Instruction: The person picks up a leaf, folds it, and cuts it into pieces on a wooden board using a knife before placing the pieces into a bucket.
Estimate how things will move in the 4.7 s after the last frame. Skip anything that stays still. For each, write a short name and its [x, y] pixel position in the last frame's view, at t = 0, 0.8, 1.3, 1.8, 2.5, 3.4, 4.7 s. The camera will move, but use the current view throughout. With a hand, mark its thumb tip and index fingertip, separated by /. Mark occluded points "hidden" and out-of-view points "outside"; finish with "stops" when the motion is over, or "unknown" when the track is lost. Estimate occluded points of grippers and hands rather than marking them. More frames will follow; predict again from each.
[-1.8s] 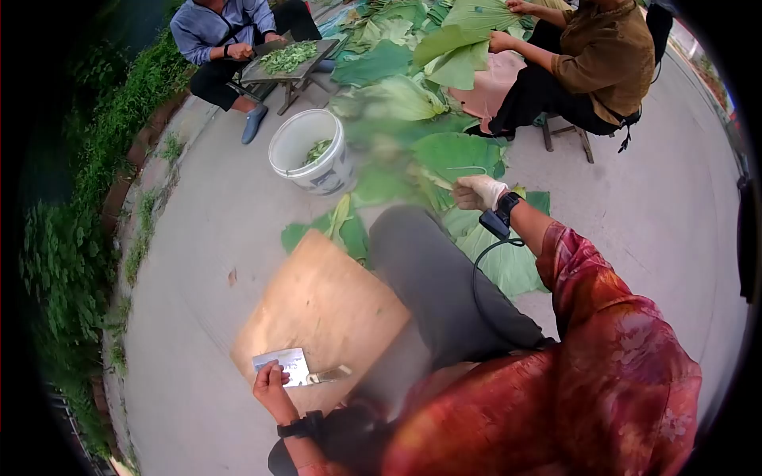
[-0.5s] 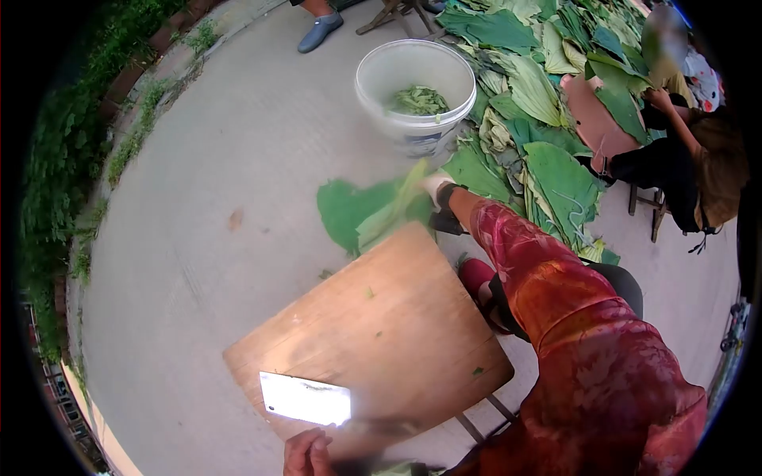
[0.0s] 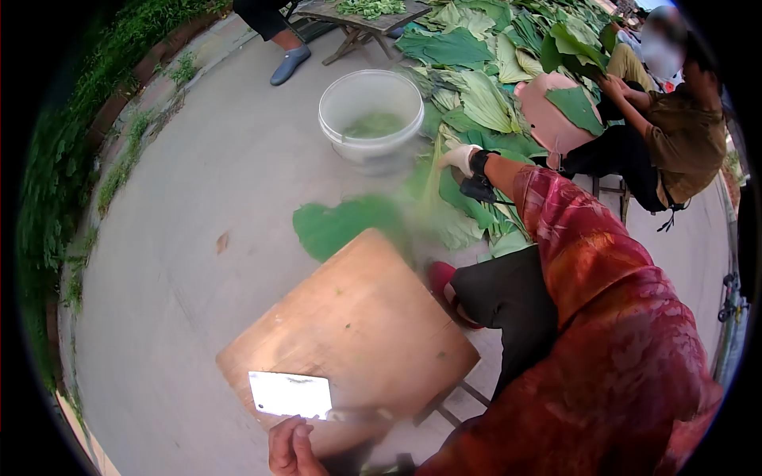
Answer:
broad dark green lotus leaf: [345, 226] [345, 226] [345, 226] [406, 234] [508, 291] [485, 267] [472, 213]
creased pale and dark green lotus leaf: [436, 202] [497, 239] [497, 239] [497, 239] [497, 239] [503, 240] [485, 185]
left hand: [299, 432]/[302, 424] [317, 408]/[316, 399] [314, 403]/[312, 395] [320, 403]/[317, 396] [316, 421]/[310, 410] [363, 427]/[360, 417] [392, 431]/[394, 416]
right hand: [461, 171]/[436, 166] [528, 277]/[533, 282] [428, 258]/[420, 250] [466, 231]/[459, 228] [540, 299]/[540, 293] [540, 249]/[539, 245] [519, 205]/[495, 177]

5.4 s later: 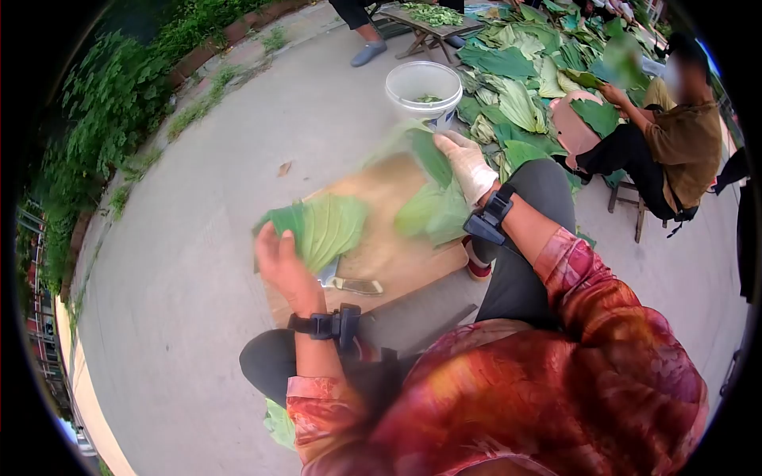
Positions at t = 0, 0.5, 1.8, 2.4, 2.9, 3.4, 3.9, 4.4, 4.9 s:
broad dark green lotus leaf: [316, 228] [398, 225] [399, 226] [410, 165] [405, 186] [399, 205] [369, 229] [370, 228] [361, 222]
creased pale and dark green lotus leaf: [423, 157] [445, 102] [276, 273] [279, 278] [282, 280] [285, 282] stops
left hand: [287, 233]/[274, 220] [406, 265]/[403, 253] [271, 269]/[252, 259] [277, 289]/[265, 282] unknown
right hand: [437, 141]/[429, 140] [465, 109]/[452, 101] [440, 242]/[428, 233] [418, 199]/[404, 190] unknown

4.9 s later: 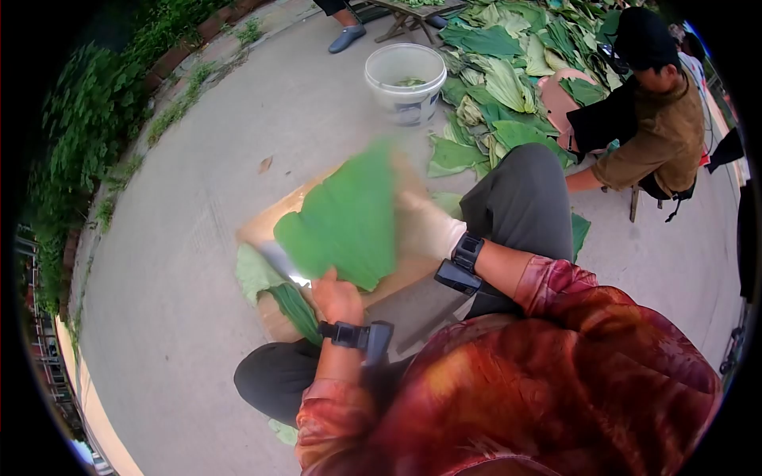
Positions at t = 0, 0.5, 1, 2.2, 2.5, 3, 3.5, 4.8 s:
broad dark green lotus leaf: [345, 221] [353, 225] [362, 217] [375, 230] [379, 235] [385, 236] [372, 246] [376, 231]
left hand: [331, 267]/[321, 254] [332, 277]/[324, 264] [374, 257]/[366, 241] [358, 243]/[355, 231] [367, 248]/[365, 236] [368, 257]/[361, 250] [367, 247]/[367, 240] [365, 238]/[357, 232]
right hand: [395, 200]/[379, 208] [400, 212]/[403, 189] [381, 243]/[385, 220] [396, 224]/[395, 199] [399, 229]/[401, 200] [412, 216]/[411, 215] [390, 255]/[378, 244] [376, 238]/[374, 235]

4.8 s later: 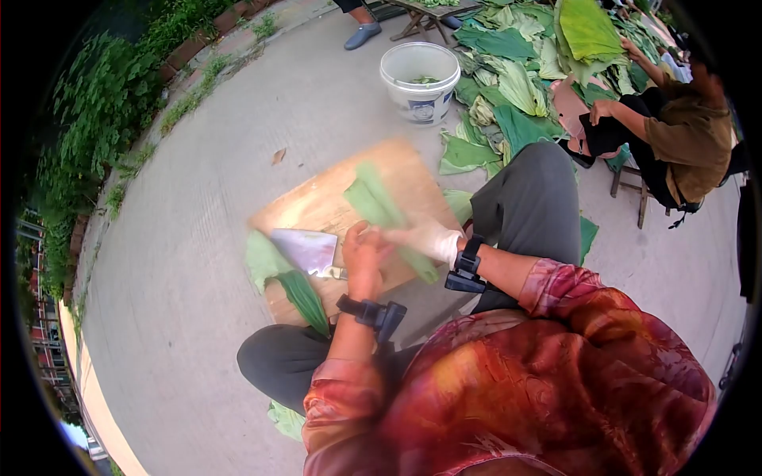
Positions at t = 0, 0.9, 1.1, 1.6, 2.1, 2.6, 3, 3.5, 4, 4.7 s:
broad dark green lotus leaf: [387, 221] [366, 241] [372, 246] [366, 239] [381, 237] [393, 229] [396, 230] [390, 240] [379, 253] [368, 243]
left hand: [375, 227]/[368, 222] [349, 223]/[358, 215] [356, 223]/[365, 217] [345, 220]/[354, 212] [360, 214]/[373, 208] [379, 224]/[382, 224] [378, 223]/[383, 218] [372, 224]/[368, 236] [339, 214]/[348, 207] [353, 224]/[365, 220]
right hand: [387, 228]/[384, 226] [389, 251]/[369, 230] [389, 251]/[375, 233] [384, 245]/[388, 262] [385, 236]/[383, 238] [390, 224]/[388, 224] [392, 218]/[390, 235] [384, 235]/[380, 243] [379, 260]/[383, 262] [381, 256]/[385, 241]

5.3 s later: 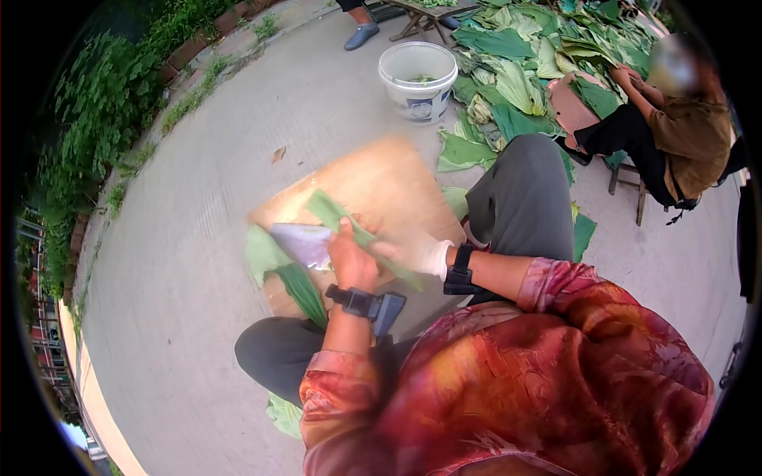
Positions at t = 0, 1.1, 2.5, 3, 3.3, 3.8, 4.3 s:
steel cleaver: [305, 245] [305, 245] [305, 245] [305, 245] [305, 245] [317, 244] [365, 145]
broad dark green lotus leaf: [361, 237] [349, 233] [403, 204] [393, 213] [310, 240] [288, 254] [334, 225]
left hand: [342, 218]/[352, 216] [335, 220]/[346, 220] [405, 225]/[399, 218] [394, 225]/[403, 231] [311, 236]/[324, 235] [274, 242]/[283, 235] [336, 213]/[333, 196]
right hand: [373, 246]/[368, 229] [390, 267]/[382, 242] [411, 199]/[402, 194] [398, 201]/[388, 199] [367, 226]/[364, 214] [370, 259]/[355, 246] [424, 194]/[411, 171]

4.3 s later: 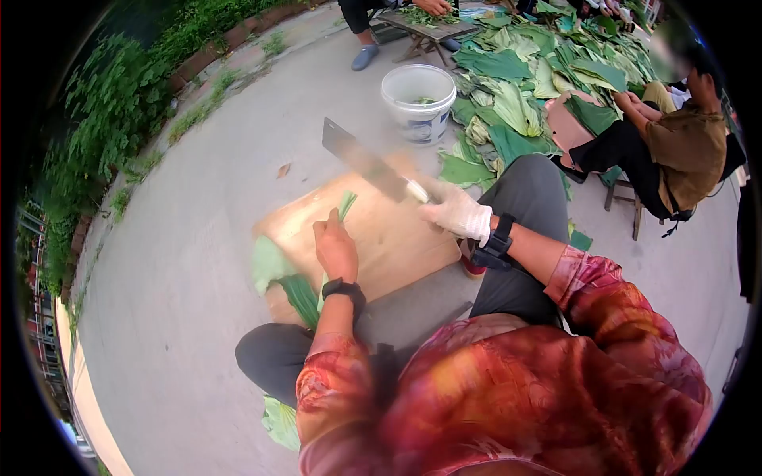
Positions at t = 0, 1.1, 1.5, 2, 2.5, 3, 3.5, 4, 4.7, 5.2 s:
steel cleaver: [363, 162] [369, 202] [373, 197] [367, 205] [368, 200] [366, 195] [366, 210] [366, 194] [366, 195] [359, 217]
broad dark green lotus leaf: [335, 238] [352, 265] [353, 265] [351, 266] [351, 265] [352, 265] [351, 270] [350, 269] [349, 271] [347, 276]
left hand: [337, 228]/[335, 211] [373, 243]/[375, 228] [375, 244]/[381, 226] [373, 243]/[380, 226] [373, 244]/[380, 227] [373, 245]/[380, 227] [372, 245]/[378, 225] [373, 245]/[379, 228] [370, 247]/[377, 232] [371, 248]/[376, 234]
right hand: [418, 210]/[407, 189] [412, 233]/[409, 217] [416, 228]/[417, 218] [409, 234]/[410, 224] [406, 230]/[409, 216] [398, 221]/[401, 210] [411, 238]/[410, 224] [400, 222]/[403, 212] [394, 225]/[397, 211] [405, 243]/[406, 237]

